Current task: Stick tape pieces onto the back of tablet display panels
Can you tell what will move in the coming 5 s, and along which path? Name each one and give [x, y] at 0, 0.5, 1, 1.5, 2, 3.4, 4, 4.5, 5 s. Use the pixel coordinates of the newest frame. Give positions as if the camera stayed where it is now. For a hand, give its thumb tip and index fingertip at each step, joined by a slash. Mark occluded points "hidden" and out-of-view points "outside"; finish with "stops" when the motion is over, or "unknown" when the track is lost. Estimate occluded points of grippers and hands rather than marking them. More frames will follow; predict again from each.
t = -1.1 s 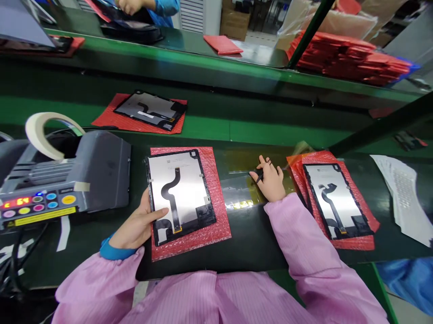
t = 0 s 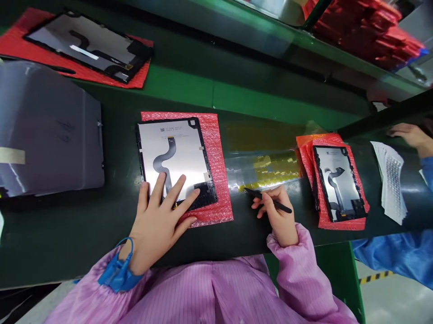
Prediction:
black tweezers: [271, 201] [270, 201] [270, 204] [226, 213] [204, 220] [212, 219] [219, 212] [184, 197] [171, 157]
white tape strip: outside outside outside outside outside outside outside [162, 227] [167, 184]
small yellow tape piece: [242, 189] [242, 189] [240, 194] [190, 209] [169, 212] [173, 211] [169, 212] stops
left hand: [194, 213]/[197, 192] [194, 213]/[198, 192] [192, 212]/[200, 191] [157, 219]/[163, 197] [158, 224]/[162, 202] [165, 224]/[176, 210] outside/[15, 242] [174, 249]/[193, 229] [154, 205]/[167, 193]
right hand: [262, 193]/[265, 199] [260, 196]/[266, 202] [263, 197]/[268, 205] [216, 205]/[223, 214] [192, 213]/[202, 224] [201, 211]/[209, 219] [219, 208]/[209, 210] [151, 213]/[180, 206] [151, 173]/[166, 166]

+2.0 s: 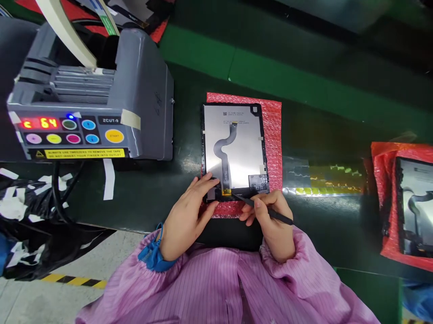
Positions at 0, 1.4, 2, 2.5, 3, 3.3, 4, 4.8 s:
black tweezers: [267, 210] [271, 210] [285, 205] [268, 182] [238, 138] [236, 134] [426, 228] outside
display panel on red bubble bag: [235, 151] [235, 151] [235, 151] [235, 151] [235, 151] [235, 151] [217, 59] [183, 30]
display panel on red bubble bag: [415, 207] [415, 207] [415, 207] [415, 207] [415, 207] [415, 207] [415, 207] [427, 200]
white tape strip: [109, 179] [109, 179] [105, 168] [228, 206] [220, 165] [218, 163] [193, 75] [177, 38]
left hand: [215, 201]/[219, 181] [219, 202]/[228, 192] [103, 187]/[124, 189] [245, 231]/[257, 215] [217, 183]/[225, 174] [216, 181]/[222, 171] [270, 102]/[258, 77] outside
right hand: [256, 199]/[260, 212] [260, 199]/[265, 208] [285, 201]/[271, 201] [233, 191]/[258, 190] [214, 151]/[231, 146] [213, 144]/[229, 135] [368, 213]/[384, 235] outside

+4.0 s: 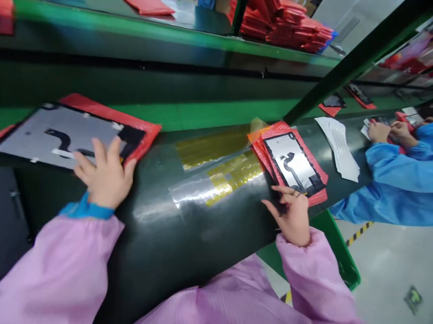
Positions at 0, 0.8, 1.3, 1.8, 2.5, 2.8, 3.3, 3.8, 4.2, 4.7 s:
black tweezers: [291, 192] [331, 210] [298, 202] [264, 193] [239, 211] [235, 209] [233, 210] [179, 233] [172, 231] [171, 231]
display panel on red bubble bag: [74, 137] outside stops
display panel on red bubble bag: [293, 165] [295, 165] [279, 186] [134, 214] [134, 198] [134, 198] [134, 198] [129, 202] [127, 205] [127, 205]
white tape strip: [64, 154] [25, 128] stops
small yellow tape piece: hidden hidden hidden hidden [210, 206] [210, 206] [206, 212] [141, 246] [143, 244] [144, 243]
left hand: [141, 156]/[123, 138] [309, 185]/[308, 197] [271, 231]/[266, 212] [109, 261]/[122, 233] [139, 267]/[131, 240] [140, 267]/[132, 240] [142, 267]/[134, 240] [139, 272]/[136, 247] [141, 272]/[139, 245] [141, 271]/[141, 245]
right hand: [263, 199]/[278, 210] [312, 208]/[316, 219] unknown

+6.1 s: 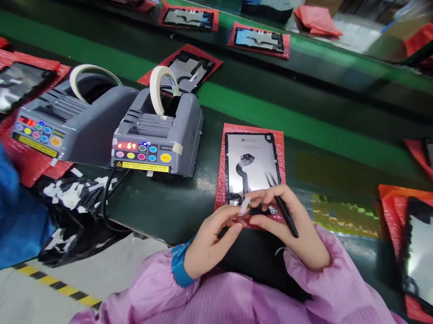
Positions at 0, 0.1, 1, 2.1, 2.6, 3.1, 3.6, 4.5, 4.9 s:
black tweezers: [283, 207] [279, 203] [255, 162] hidden hidden [416, 104] outside [366, 226] [349, 234]
display panel on red bubble bag: [252, 171] [252, 171] [252, 171] [259, 73] [232, 61] stops
display panel on red bubble bag: [426, 155] [426, 155] [426, 155] [431, 141] [422, 140] [420, 93] [369, 255] [251, 182] [254, 183]
white tape strip: [244, 206] [249, 209] [237, 168] [266, 77] [247, 61] stops
left hand: [241, 226]/[247, 215] [246, 224]/[254, 215] [232, 192]/[239, 180] [290, 108]/[285, 88] [315, 133]/[311, 131] [311, 117]/[315, 131] [276, 161]/[284, 167] [242, 188]/[239, 176] [229, 214]/[247, 196]
right hand: [251, 218]/[264, 212] [244, 209]/[264, 207] [233, 163]/[250, 163] [371, 143]/[381, 134] [361, 133]/[371, 131] [402, 114]/[414, 104] outside [364, 210]/[345, 204] [333, 218]/[330, 217]

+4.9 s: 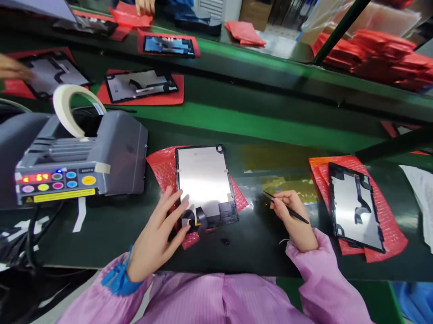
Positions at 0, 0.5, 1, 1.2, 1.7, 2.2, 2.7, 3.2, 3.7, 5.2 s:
black tweezers: [288, 209] [297, 220] [291, 218] [288, 218] [287, 218] [283, 222] [236, 228] [232, 228] [232, 228] [217, 233]
white tape strip: [80, 214] [80, 214] [80, 214] [80, 214] [80, 214] [80, 214] [80, 214] [80, 214] [80, 214] [170, 239]
small yellow tape piece: hidden hidden [261, 206] [261, 206] [261, 206] [256, 213] [204, 222] [203, 222] [203, 221] hidden
left hand: [184, 223]/[192, 201] [193, 234]/[210, 234] [201, 240]/[208, 202] [203, 235]/[210, 203] [202, 230]/[217, 214] [204, 231]/[216, 213] [192, 222]/[208, 212] [190, 227]/[206, 216] [191, 229]/[207, 216] [173, 245]/[185, 253]
right hand: [274, 199]/[275, 199] [281, 210]/[287, 212] [272, 206]/[279, 213] [272, 206]/[280, 215] [267, 206]/[274, 213] [269, 211]/[275, 220] [214, 221]/[222, 229] [211, 221]/[218, 229] [210, 221]/[219, 228] [185, 239]/[211, 233]

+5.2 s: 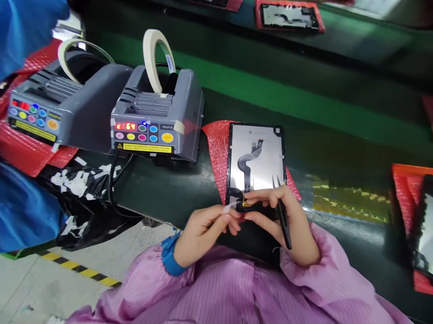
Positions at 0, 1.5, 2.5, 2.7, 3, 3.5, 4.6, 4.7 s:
black tweezers: [283, 216] [276, 136] [403, 115] outside hidden [347, 189] [360, 219] [361, 219]
display panel on red bubble bag: [256, 165] [255, 167] [249, 46] [236, 50] stops
display panel on red bubble bag: outside outside outside [411, 54] hidden [288, 176] [265, 167] [265, 167]
left hand: [233, 215]/[238, 225] [241, 212]/[251, 190] [299, 85]/[295, 65] [358, 115]/[359, 72] outside [267, 153]/[261, 142] [254, 222]/[261, 201] [256, 223]/[262, 201]
right hand: [246, 213]/[272, 214] [262, 132]/[280, 131] [412, 113]/[412, 103] outside unknown

